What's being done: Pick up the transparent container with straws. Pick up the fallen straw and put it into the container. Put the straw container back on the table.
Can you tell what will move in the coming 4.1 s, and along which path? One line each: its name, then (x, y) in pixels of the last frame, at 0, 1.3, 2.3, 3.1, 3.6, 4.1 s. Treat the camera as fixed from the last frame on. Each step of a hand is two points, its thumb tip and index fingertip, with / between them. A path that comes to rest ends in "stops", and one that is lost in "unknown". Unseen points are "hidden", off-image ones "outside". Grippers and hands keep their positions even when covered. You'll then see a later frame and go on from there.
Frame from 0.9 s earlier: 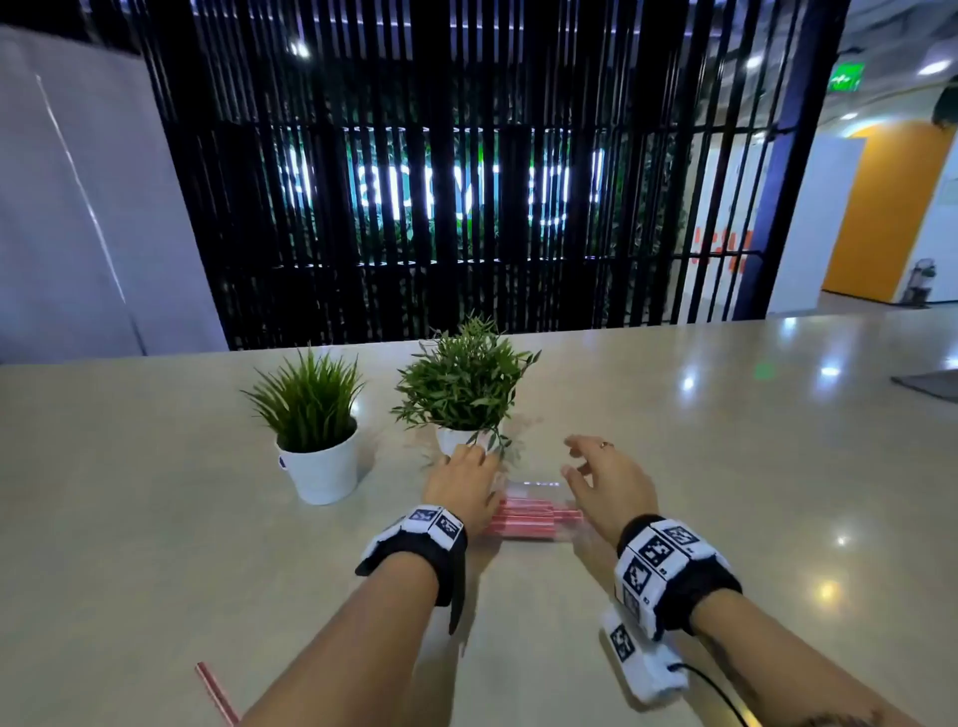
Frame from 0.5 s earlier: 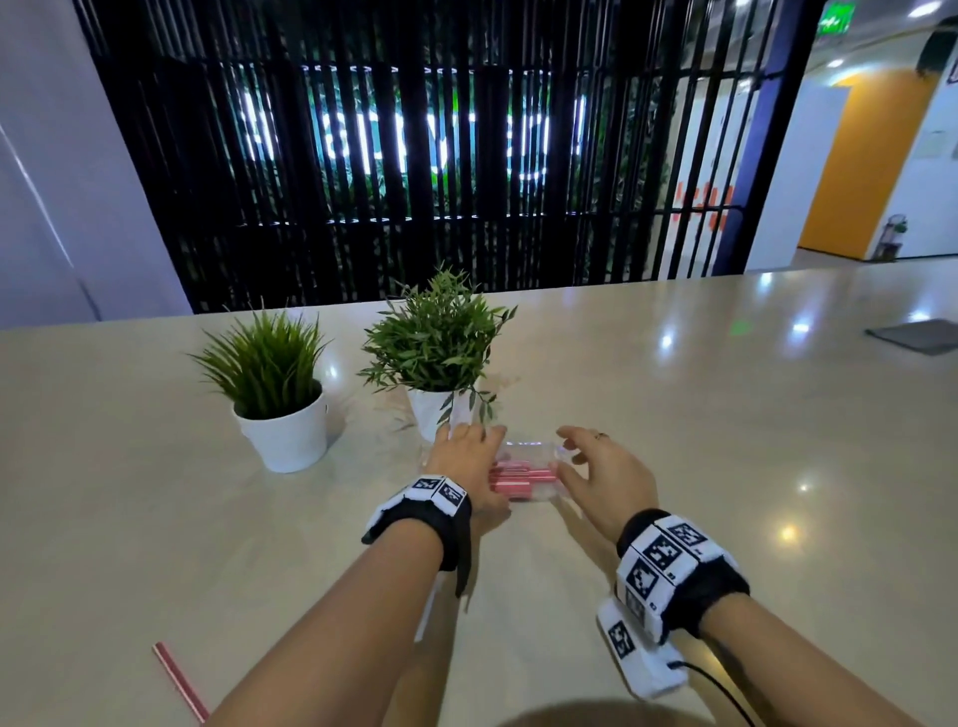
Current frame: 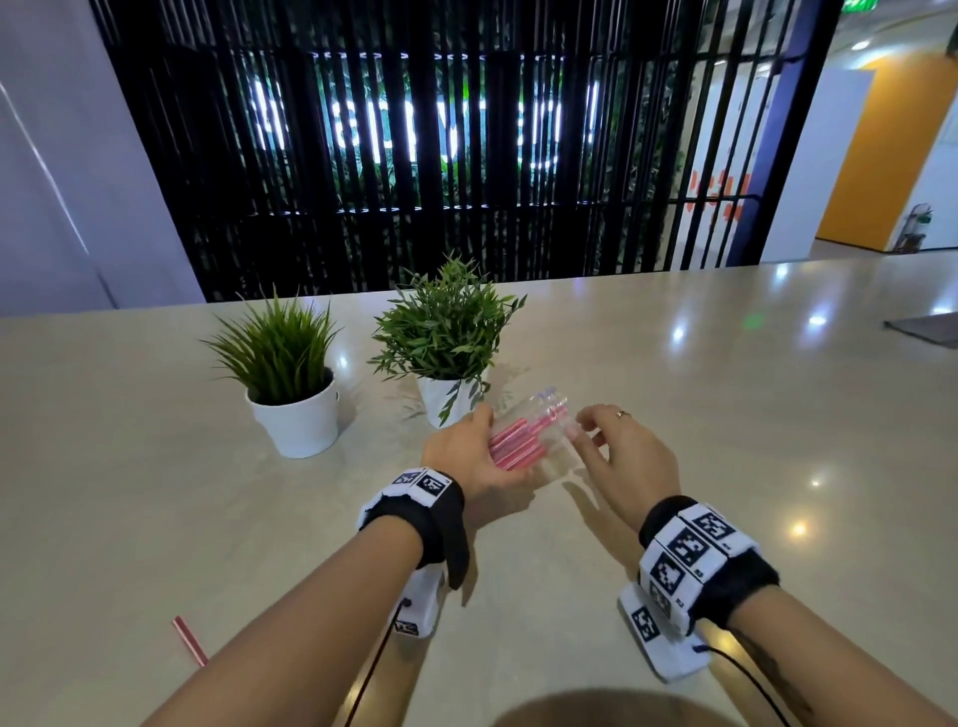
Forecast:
clear container with red straws: (512, 442) outside outside (174, 628) (154, 636) (256, 608)
single red striped straw: (196, 651) (196, 651) (226, 554) (151, 410) (153, 535) hidden
left hand: (537, 470)/(496, 432) (23, 571)/(13, 530) (4, 633)/outside (210, 608)/(197, 532) (175, 631)/(187, 530) (277, 575)/(263, 516)
right hand: (572, 426)/(570, 422) (212, 662)/(246, 633) (229, 546)/(212, 543) (157, 424)/(162, 428) (166, 309)/(224, 277) (237, 659)/(258, 521)

